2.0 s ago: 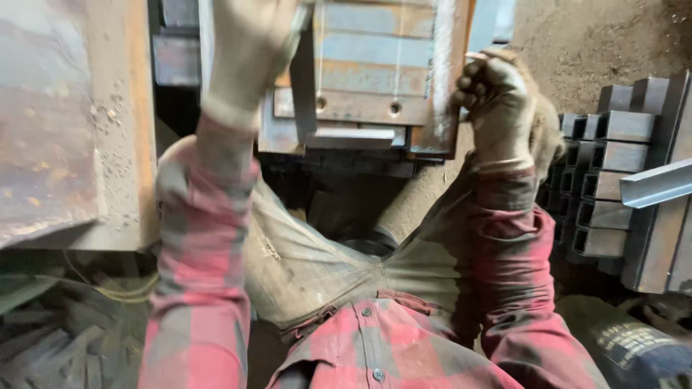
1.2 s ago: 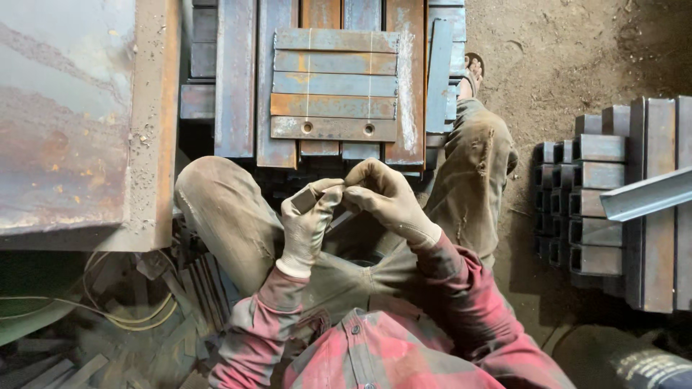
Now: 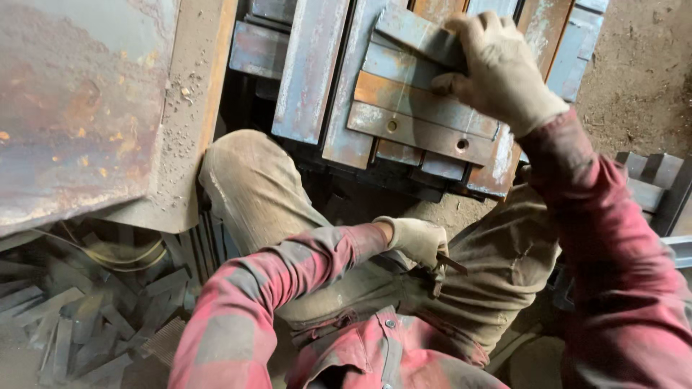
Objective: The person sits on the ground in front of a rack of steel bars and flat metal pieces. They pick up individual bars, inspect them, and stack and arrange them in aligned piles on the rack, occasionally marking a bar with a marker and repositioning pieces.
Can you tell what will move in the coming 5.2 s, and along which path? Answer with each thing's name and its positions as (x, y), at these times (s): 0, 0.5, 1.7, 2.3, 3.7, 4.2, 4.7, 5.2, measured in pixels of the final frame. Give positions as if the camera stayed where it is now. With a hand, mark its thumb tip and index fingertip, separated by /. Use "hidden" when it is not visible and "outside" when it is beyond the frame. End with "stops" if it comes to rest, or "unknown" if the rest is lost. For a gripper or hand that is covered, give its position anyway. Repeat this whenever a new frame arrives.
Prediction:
bunch of chalk-marked steel strips: (422, 67) (422, 85) (396, 105) (396, 107) hidden hidden hidden hidden
left hand: (437, 272)/(434, 269) (435, 270)/(442, 273) (441, 275)/(442, 271) (440, 272)/(435, 260) (425, 265)/(438, 269) (426, 267)/(436, 268) (432, 269)/(431, 266) (450, 287)/(443, 274)
right hand: (438, 81)/(453, 21) (443, 92)/(440, 56) (424, 132)/(426, 73) (427, 135)/(421, 85) unknown

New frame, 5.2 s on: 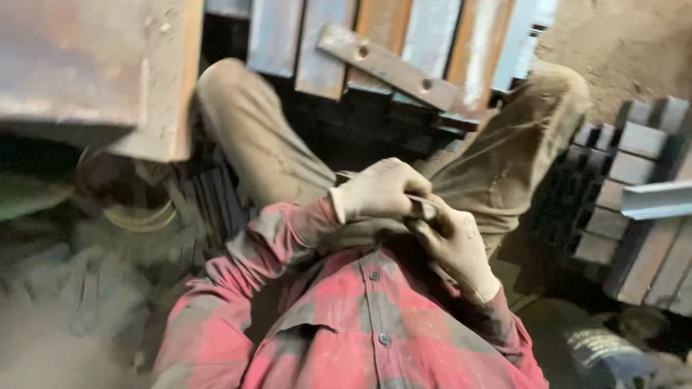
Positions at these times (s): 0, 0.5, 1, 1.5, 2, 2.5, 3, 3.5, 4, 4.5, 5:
steel try square: (422, 205) (220, 281) (274, 227) (272, 227) (267, 226) (258, 232) (466, 154) (553, 121) (545, 108) (541, 99) (559, 74)
white chalk marker: hidden hidden hidden hidden hidden (368, 208) (432, 202) (513, 194) (512, 189) (514, 182) (517, 141)
plain blue steel strip: hidden hidden hidden hidden hidden hidden hidden hidden outside outside (401, 11)
blue steel strip with rust streak: hidden hidden hidden hidden hidden (187, 194) (248, 204) outside outside hidden hidden
left hand: (427, 214)/(422, 206) (321, 224)/(321, 207) (236, 191)/(184, 202) (198, 201)/(154, 200) (203, 198)/(175, 208) (200, 209)/(199, 205) (280, 248)/(277, 231) outside outside (388, 33)/outside (371, 48)/outside
right hand: (417, 222)/(416, 202) (367, 229)/(373, 221) (372, 206)/(373, 209) (373, 203)/(374, 209) (370, 201)/(372, 207) (360, 208)/(361, 212) (478, 179)/(465, 177) (512, 167)/(499, 163) (506, 160)/(493, 157) (509, 155)/(494, 153) (527, 139)/(513, 138)

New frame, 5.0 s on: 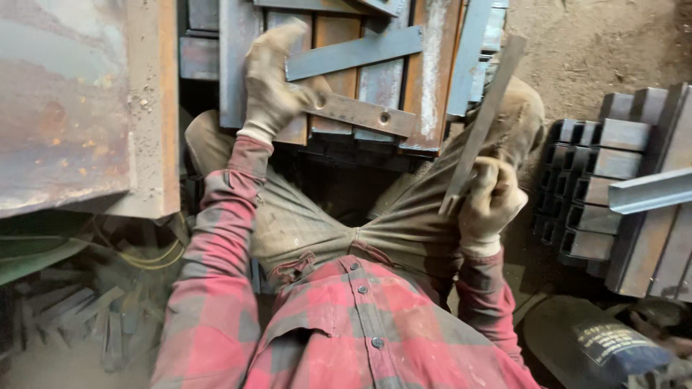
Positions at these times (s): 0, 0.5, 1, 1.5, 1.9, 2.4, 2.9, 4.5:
steel try square: (483, 121) (478, 80) (501, 78) (490, 113) stops
white chalk marker: (483, 163) (482, 123) (476, 79) hidden hidden hidden hidden hidden
plain blue steel strip: (355, 53) (359, 53) (360, 51) (356, 53) (343, 60) (351, 93) (352, 81) (353, 77)
left hand: (331, 90)/(302, 26) (323, 74)/(316, 41) (314, 64)/(314, 34) (306, 53)/(295, 20) (295, 67)/(295, 32) (308, 123)/(295, 61) (316, 113)/(278, 60) outside
right hand: (492, 162)/(480, 160) (479, 115)/(481, 116) (476, 60)/(480, 55) (476, 48)/(471, 39) (413, 52)/(406, 23) (408, 142)/(421, 87) (411, 124)/(422, 77) (406, 2)/(405, 8)

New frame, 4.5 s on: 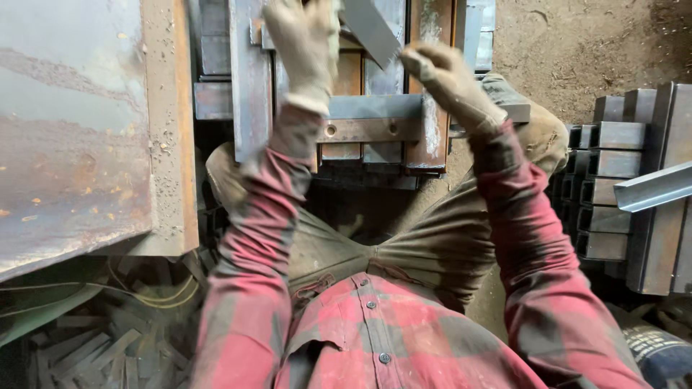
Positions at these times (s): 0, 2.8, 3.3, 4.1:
blue steel strip with rust streak: (370, 28) (355, 84) stops
rust-spotted blue steel strip: hidden (359, 29) (360, 57) (356, 60)
left hand: outside (310, 3)/outside (274, 30)/(272, 10) (294, 64)/(295, 63)
right hand: (404, 38)/(401, 42) (389, 38)/(396, 31) (430, 38)/(428, 35) (423, 69)/(417, 51)

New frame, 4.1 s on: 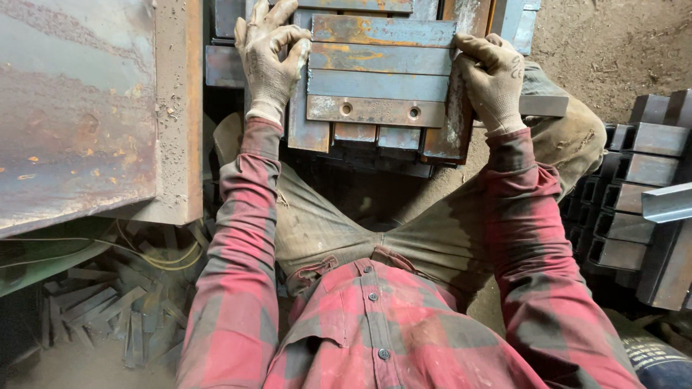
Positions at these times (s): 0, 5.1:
right hand: (457, 46)/(452, 25) outside

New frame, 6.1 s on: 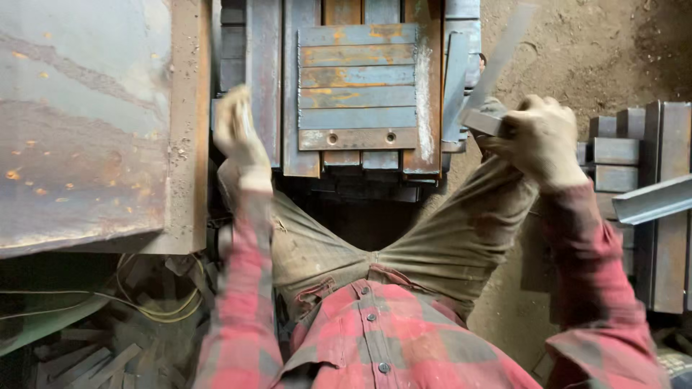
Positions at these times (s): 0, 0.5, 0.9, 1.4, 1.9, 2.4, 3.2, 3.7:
steel try square: (490, 78) (397, 137) (423, 109) (408, 104) (406, 108) stops
left hand: (240, 97)/(249, 87) (408, 223)/(399, 200) (358, 184)/(366, 162) (358, 173)/(361, 148) stops
right hand: (481, 145)/(501, 125) (410, 221)/(401, 183) (411, 169)/(418, 159) (407, 169)/(416, 152) (413, 168)/(418, 159) (415, 168)/(420, 157) (415, 167)/(421, 156) (446, 123)/(470, 130)

